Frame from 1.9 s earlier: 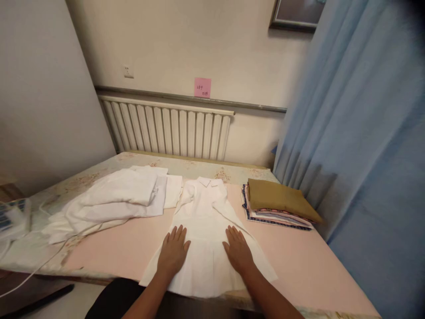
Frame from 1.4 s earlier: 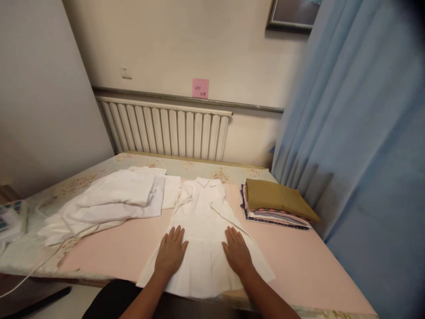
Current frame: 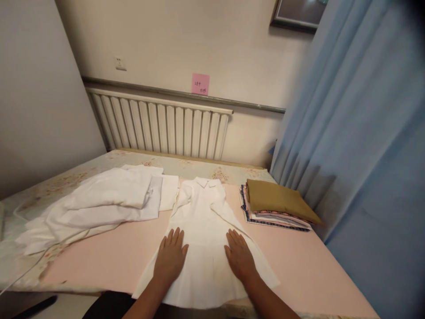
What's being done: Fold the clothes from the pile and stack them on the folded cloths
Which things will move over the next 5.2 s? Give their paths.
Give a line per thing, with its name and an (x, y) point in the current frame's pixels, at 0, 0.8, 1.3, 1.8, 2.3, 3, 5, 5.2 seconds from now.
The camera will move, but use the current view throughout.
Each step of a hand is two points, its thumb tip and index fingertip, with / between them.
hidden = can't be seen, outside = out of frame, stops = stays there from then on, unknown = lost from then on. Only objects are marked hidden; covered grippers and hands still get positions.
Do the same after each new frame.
white collared shirt: (204, 237) (204, 237) (204, 237) (205, 236) (199, 233) (202, 230) stops
left hand: (185, 245)/(183, 232) (181, 232)/(181, 222) (181, 229)/(182, 220) (180, 229)/(182, 220) (180, 229)/(181, 220) (179, 230)/(181, 221) (182, 233)/(184, 224) (182, 235)/(184, 225)
right hand: (229, 246)/(226, 234) (228, 246)/(225, 233) (251, 249)/(248, 237) (256, 250)/(256, 256) (212, 272)/(214, 273) (209, 203)/(213, 202) (219, 184)/(221, 182) (218, 185)/(221, 183)

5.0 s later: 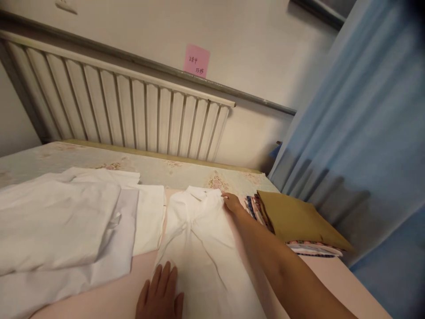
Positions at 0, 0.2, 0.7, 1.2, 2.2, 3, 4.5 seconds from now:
white collared shirt: (203, 263) (202, 263) (202, 264) (205, 263) (208, 286) (208, 293) (212, 307)
left hand: (174, 293)/(175, 270) (174, 294)/(175, 271) (175, 295)/(176, 271) (176, 293)/(176, 269) (176, 291)/(176, 268) (175, 295)/(176, 272) outside
right hand: (221, 197)/(224, 194) (220, 197)/(222, 194) (221, 189)/(221, 188) (230, 200)/(226, 196) outside outside/(256, 303) outside/(234, 299)

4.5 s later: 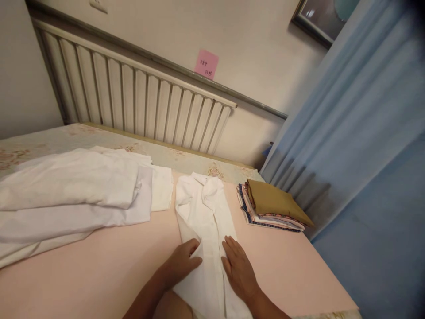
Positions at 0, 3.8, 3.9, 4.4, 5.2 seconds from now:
white collared shirt: (207, 237) (212, 225) (212, 225) (210, 235) (210, 235)
left hand: (198, 260)/(200, 257) (209, 264)/(213, 257) (209, 263)/(213, 257) (211, 259)/(213, 255) (199, 273)/(204, 259)
right hand: (226, 257)/(221, 242) (189, 181)/(188, 176) (187, 192)/(187, 185) (192, 205)/(191, 195) (240, 289)/(229, 269)

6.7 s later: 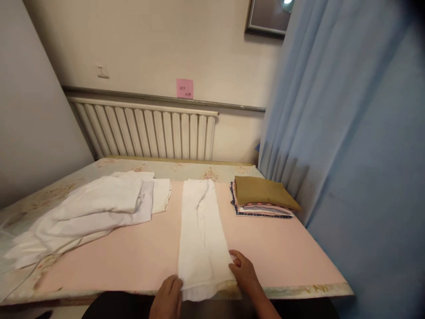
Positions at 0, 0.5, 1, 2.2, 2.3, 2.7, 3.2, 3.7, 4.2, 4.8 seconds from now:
left hand: (176, 290)/(183, 283) (174, 296)/(180, 289) (185, 291)/(192, 287) (196, 246)/(195, 234) stops

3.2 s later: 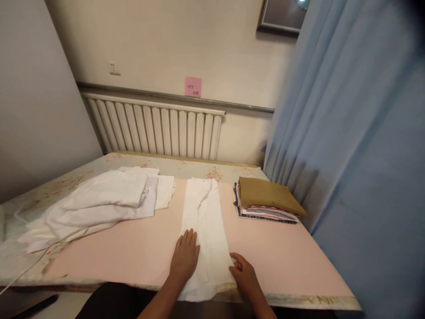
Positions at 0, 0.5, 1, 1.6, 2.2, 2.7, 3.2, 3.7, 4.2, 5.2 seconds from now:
right hand: (233, 268)/(229, 257) (233, 268)/(229, 257) (233, 268)/(229, 257) (234, 267)/(230, 257) (236, 268)/(232, 260) (236, 268)/(232, 261) (236, 270)/(232, 263) stops

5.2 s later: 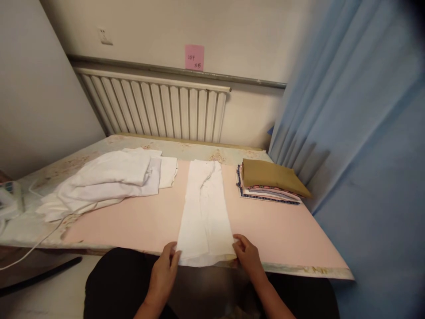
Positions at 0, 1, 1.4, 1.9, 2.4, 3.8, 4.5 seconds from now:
left hand: (178, 251)/(177, 244) (182, 258)/(184, 250) (179, 259)/(184, 249) (175, 258)/(181, 255) (173, 261)/(178, 258) (177, 255)/(184, 243) (201, 217)/(199, 205)
right hand: (235, 244)/(233, 237) (233, 248)/(231, 252) (237, 254)/(231, 249) (241, 256)/(236, 253) (243, 257)/(236, 252) (247, 246)/(239, 235) (214, 231)/(214, 217)

